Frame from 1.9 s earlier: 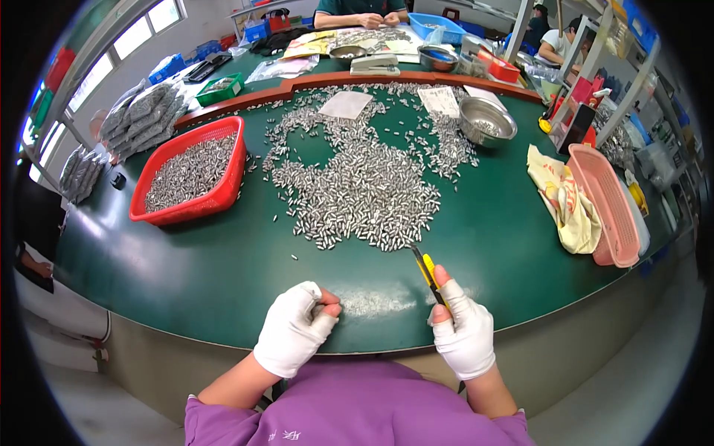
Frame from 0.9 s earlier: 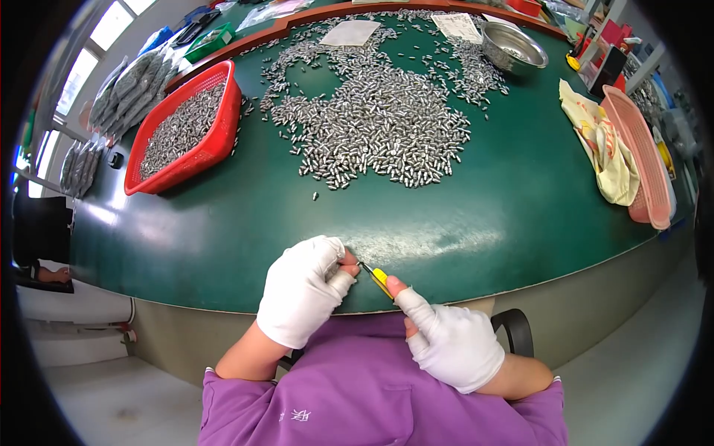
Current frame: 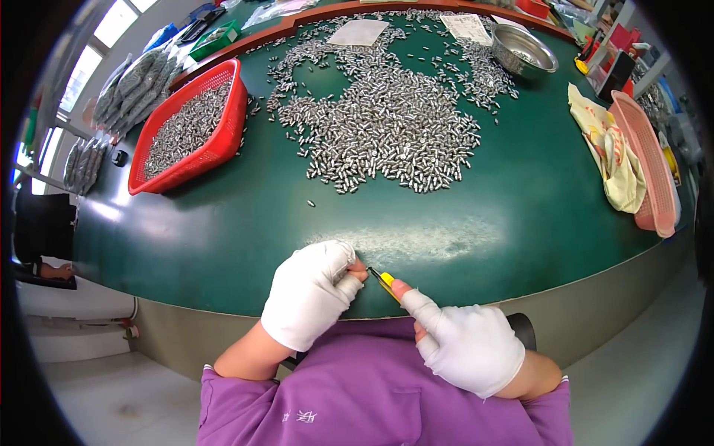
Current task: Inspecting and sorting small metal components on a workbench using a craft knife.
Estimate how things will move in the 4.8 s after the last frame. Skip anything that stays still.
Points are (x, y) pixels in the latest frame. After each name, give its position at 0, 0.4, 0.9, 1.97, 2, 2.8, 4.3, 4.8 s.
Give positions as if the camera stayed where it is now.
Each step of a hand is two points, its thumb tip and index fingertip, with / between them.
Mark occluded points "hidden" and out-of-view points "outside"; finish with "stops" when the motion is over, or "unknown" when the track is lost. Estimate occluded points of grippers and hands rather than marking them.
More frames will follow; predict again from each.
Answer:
yellow craft knife: (394, 290) (496, 190) (499, 185) (387, 297) (386, 297) (529, 173) (519, 178) (519, 178)
small metal component: (367, 269) (311, 239) hidden hidden hidden hidden hidden hidden
small metal component: (311, 203) (311, 203) (317, 199) (360, 278) (360, 278) (357, 221) hidden hidden
left hand: (359, 277)/(354, 273) (310, 243)/(310, 239) (311, 207)/(308, 199) (349, 285)/(343, 284) (350, 285)/(344, 284) (350, 223)/(347, 224) (352, 209)/(372, 174) (342, 192)/(358, 152)
right hand: (424, 329)/(399, 283) (503, 237)/(496, 183) (507, 228)/(502, 179) (417, 337)/(395, 293) (418, 337)/(396, 293) (539, 206)/(533, 167) (379, 203)/(378, 185) (374, 204)/(376, 194)

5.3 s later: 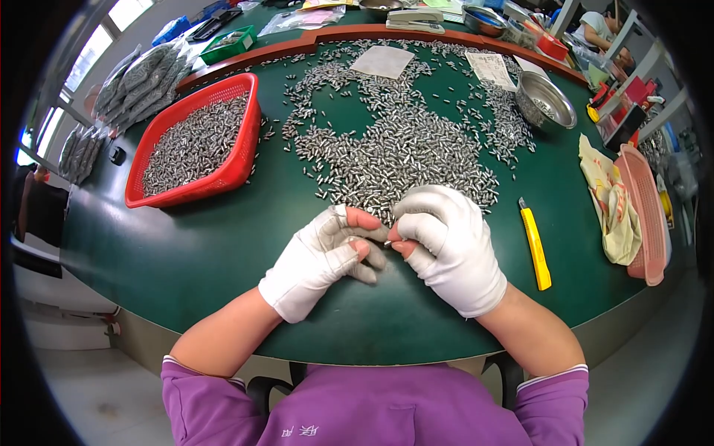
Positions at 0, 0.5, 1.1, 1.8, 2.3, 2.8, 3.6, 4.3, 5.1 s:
left hand: (364, 244)/(377, 224) (363, 248)/(376, 199) (354, 234)/(363, 192) (364, 249)/(373, 256) (366, 250)/(375, 247) (368, 244)/(374, 249) (333, 214)/(352, 222) (374, 251)/(376, 256) (360, 240)/(373, 237)
right hand: (400, 245)/(403, 235) (395, 260)/(394, 252) (425, 208)/(431, 199) (401, 245)/(401, 233) (396, 246)/(402, 234) (389, 248)/(388, 234) (408, 228)/(408, 219) (393, 248)/(390, 234) (407, 234)/(407, 225)

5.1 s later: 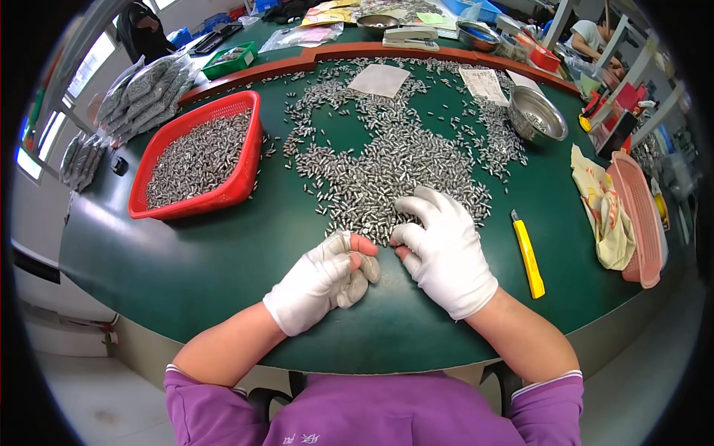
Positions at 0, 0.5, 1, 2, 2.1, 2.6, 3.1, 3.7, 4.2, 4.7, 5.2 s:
yellow craft knife: (528, 255) (528, 255) (528, 255) hidden hidden (542, 265) (413, 351) (401, 345) (397, 345) stops
small metal component: hidden hidden (377, 266) (379, 270) (375, 297) (372, 309) (371, 322) stops
left hand: (359, 253)/(371, 250) (376, 268)/(377, 259) (373, 270)/(369, 265) (377, 275)/(372, 274) (371, 300)/(366, 296) (364, 318)/(362, 309) (361, 328)/(361, 323) (366, 329)/(360, 329) (360, 331)/(359, 329) stops
right hand: (404, 247)/(404, 239) (380, 269)/(375, 257) (387, 269)/(392, 257) (462, 190)/(476, 174) (488, 204)/(506, 178) (537, 282)/(545, 272) (425, 386)/(421, 341) (415, 384)/(405, 341) stops

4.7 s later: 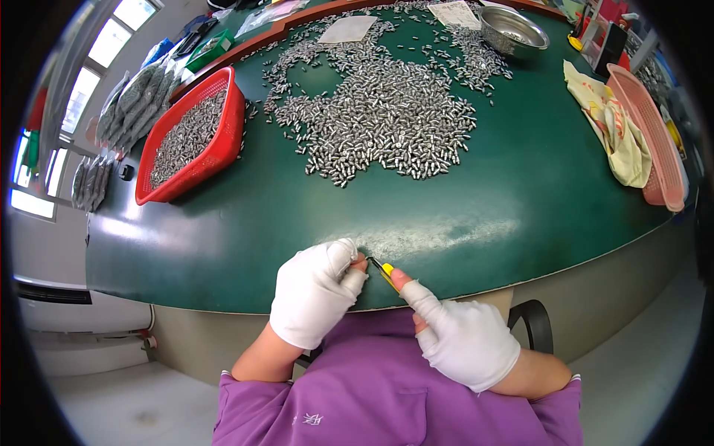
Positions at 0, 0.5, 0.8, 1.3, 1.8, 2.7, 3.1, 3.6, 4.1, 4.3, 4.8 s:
yellow craft knife: (393, 279) (390, 274) (453, 220) (520, 164) stops
small metal component: (367, 259) (368, 259) (363, 258) (315, 164) hidden hidden hidden hidden hidden hidden hidden
left hand: (355, 267)/(350, 265) (356, 267)/(350, 267) (351, 259)/(346, 260) (306, 143)/(320, 171) (308, 160)/(324, 172) (326, 166)/(335, 185) (324, 170)/(343, 177) (330, 174)/(341, 182) (318, 168)/(338, 177) (320, 170)/(338, 175) (336, 183)/(341, 180)
right hand: (423, 321)/(397, 270) (425, 322)/(398, 271) (478, 272)/(458, 216) (427, 179)/(423, 167) (367, 184)/(367, 174) (358, 188)/(360, 184) (352, 176)/(354, 165) (367, 167)/(357, 156) (373, 175)/(370, 166) (374, 178)/(371, 168) (350, 184)/(343, 173)

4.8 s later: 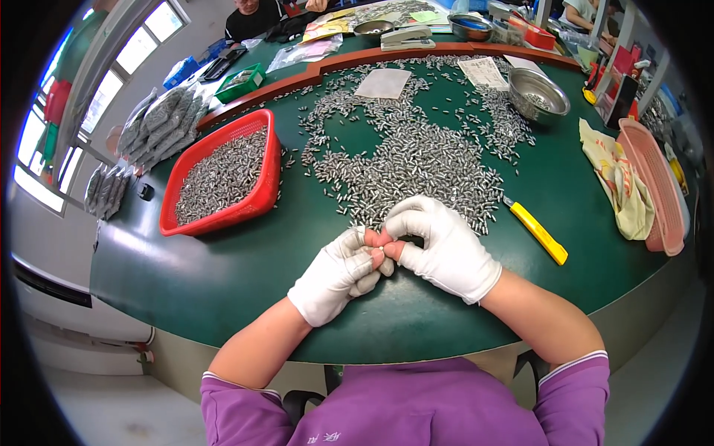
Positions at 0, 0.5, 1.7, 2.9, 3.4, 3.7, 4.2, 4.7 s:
left hand: (379, 249)/(381, 245) (370, 240)/(378, 245) (377, 247)/(384, 244) (361, 234)/(368, 231) (373, 246)/(381, 238) (370, 243)/(378, 240) (370, 243)/(380, 244) (327, 205)/(341, 215)
right hand: (390, 249)/(384, 239) (398, 240)/(397, 233) (392, 246)/(397, 232) (403, 240)/(401, 228) (387, 250)/(387, 235) (388, 251)/(388, 234) (409, 221)/(408, 211) (398, 237)/(388, 219)

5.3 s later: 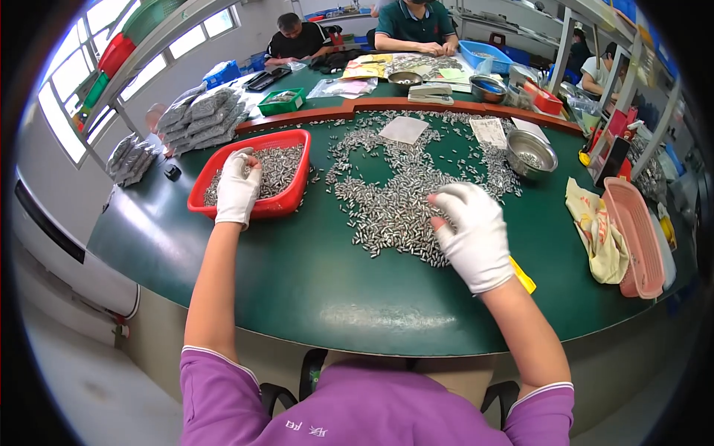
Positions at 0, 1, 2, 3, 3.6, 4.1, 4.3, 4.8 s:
yellow craft knife: (521, 274) (418, 319) (390, 315) (507, 244) (511, 255) stops
small metal component: hidden (374, 302) (372, 304) (376, 245) hidden hidden hidden hidden
left hand: (255, 166)/(253, 165) (365, 307)/(364, 299) (361, 306)/(356, 301) (372, 250)/(371, 246) (371, 262)/(378, 265) (372, 260)/(381, 257) (381, 269)/(385, 266) (373, 260)/(377, 264)
right hand: (438, 222)/(438, 203) (424, 347)/(430, 307) (409, 348)/(398, 313) (493, 262)/(490, 235) (422, 248)/(419, 242) (400, 266)/(402, 258) (388, 272)/(390, 261) (388, 272)/(391, 257)

